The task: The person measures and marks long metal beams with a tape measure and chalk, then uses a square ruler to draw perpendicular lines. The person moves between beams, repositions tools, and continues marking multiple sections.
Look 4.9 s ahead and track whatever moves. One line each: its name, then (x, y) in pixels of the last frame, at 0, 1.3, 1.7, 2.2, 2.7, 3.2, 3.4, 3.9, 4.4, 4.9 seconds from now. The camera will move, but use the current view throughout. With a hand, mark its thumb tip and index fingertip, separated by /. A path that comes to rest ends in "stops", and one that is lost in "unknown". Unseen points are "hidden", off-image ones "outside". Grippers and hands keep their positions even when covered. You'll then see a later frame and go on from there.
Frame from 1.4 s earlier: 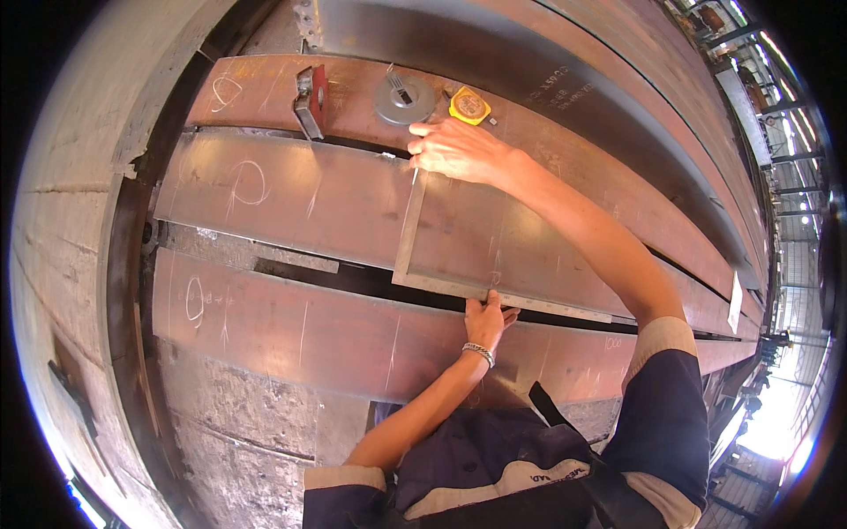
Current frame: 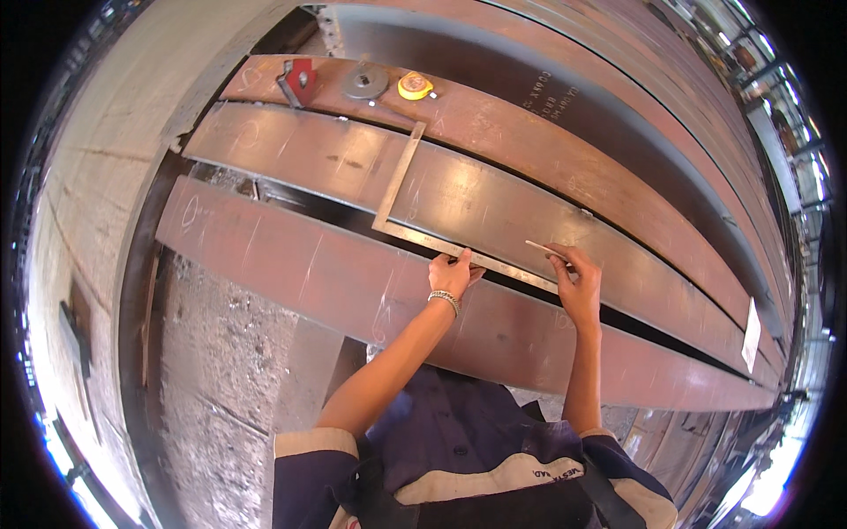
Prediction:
metal L-shaped square ruler: (410, 235) (429, 243) (437, 249) (435, 254) (431, 255) stops
white chalk stick: (544, 249) (527, 245) (507, 224) (468, 192) (456, 192) (451, 190) (447, 191) (449, 192) (446, 188) (409, 198)
left hand: (466, 248)/(468, 255) (481, 252)/(482, 261) (487, 258)/(485, 267) (489, 262)/(485, 275) stops
right hand: (554, 258)/(550, 245) (535, 253)/(531, 241) (518, 233)/(513, 220) (485, 199)/(479, 189) (473, 199)/(467, 190) (470, 198)/(463, 187) (467, 198)/(459, 188) (467, 200)/(459, 190) (463, 194)/(455, 185) (425, 198)/(421, 196)

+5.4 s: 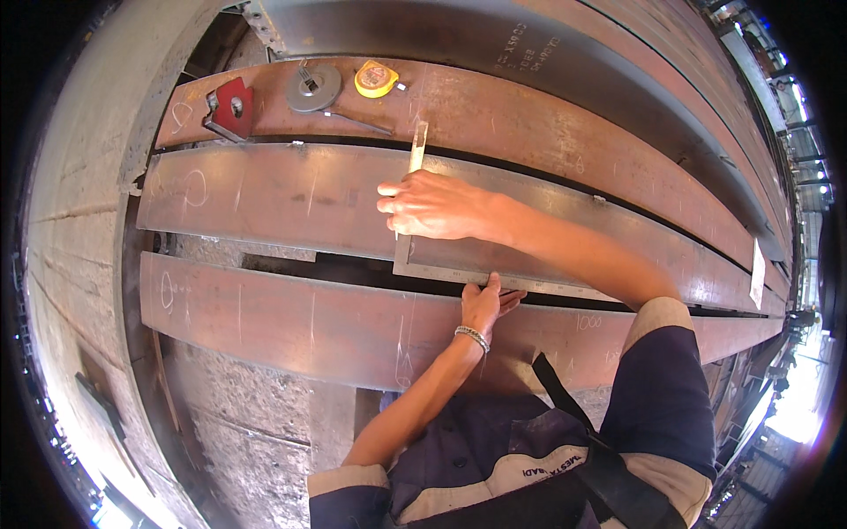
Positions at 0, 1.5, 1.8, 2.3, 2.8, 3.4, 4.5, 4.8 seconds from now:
metal L-shaped square ruler: (431, 272) (500, 278) (494, 266) stops
white chalk stick: (397, 234) (629, 268) (629, 274) (629, 272) (625, 273) (639, 297) (529, 235) (496, 224)
left hand: (495, 271)/(499, 281) (556, 283)/(555, 284) (547, 270)/(547, 278) (545, 267)/(544, 275) (543, 267)/(544, 281) (531, 262)/(535, 279) (548, 267)/(543, 282) (548, 269)/(543, 283)
right hand: (396, 231)/(415, 220) (630, 276)/(630, 265) (633, 282)/(632, 272) (629, 280)/(629, 275) (626, 282)/(627, 277) (635, 292)/(637, 299) (561, 242)/(545, 231) (522, 219)/(505, 216)

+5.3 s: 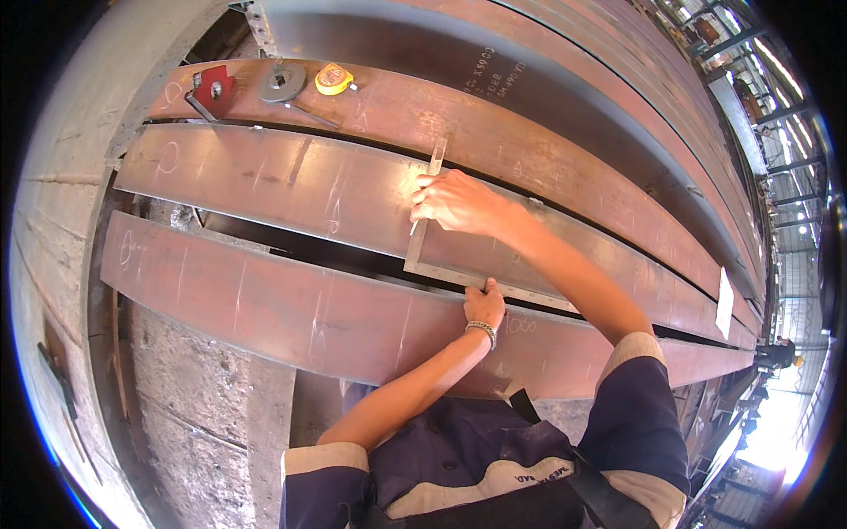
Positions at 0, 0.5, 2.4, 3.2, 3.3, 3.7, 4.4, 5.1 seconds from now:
metal L-shaped square ruler: (439, 274) (439, 274) (423, 282) (435, 281) (427, 279) (417, 269) (426, 264) (426, 268)
white chalk stick: (414, 226) (420, 177) (472, 302) (502, 289) (494, 286) (481, 277) stops
left hand: (490, 277)/(484, 293) (488, 275)/(484, 292) (370, 285)/(370, 267) (333, 253)/(331, 262) (327, 246)/(326, 247) (324, 231)/(319, 239) (337, 231)/(326, 232) (339, 235)/(327, 236)
right hand: (434, 217)/(423, 218) (440, 166)/(423, 165) (471, 292)/(447, 294) (484, 282)/(476, 283) (478, 280)/(470, 282) (462, 276)/(466, 278) (466, 269)/(476, 277) (470, 273)/(476, 280)

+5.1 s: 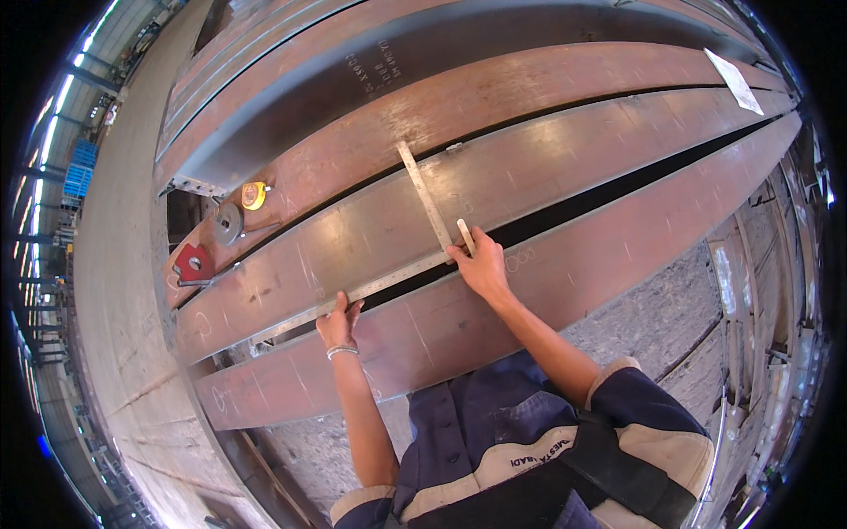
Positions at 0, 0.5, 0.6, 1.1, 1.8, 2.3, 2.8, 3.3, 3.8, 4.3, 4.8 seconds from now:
metal L-shaped square ruler: (418, 267) (422, 267) (424, 267) (422, 269) (423, 271) (426, 268) (428, 268) (427, 264) (439, 257) (436, 261) (441, 275)
white chalk stick: (466, 237) (469, 238) (470, 238) (469, 239) (469, 228) (433, 186) (432, 187) (489, 194) (516, 222) (514, 217) (502, 201)
right hand: (450, 247)/(461, 248) (456, 247)/(466, 249) (455, 247)/(466, 249) (453, 247)/(465, 249) (463, 237)/(475, 230) (436, 192)/(442, 188) (436, 188)/(442, 191) (492, 189)/(493, 186) (521, 218)/(519, 216) (518, 213)/(516, 212) (507, 196)/(504, 198)

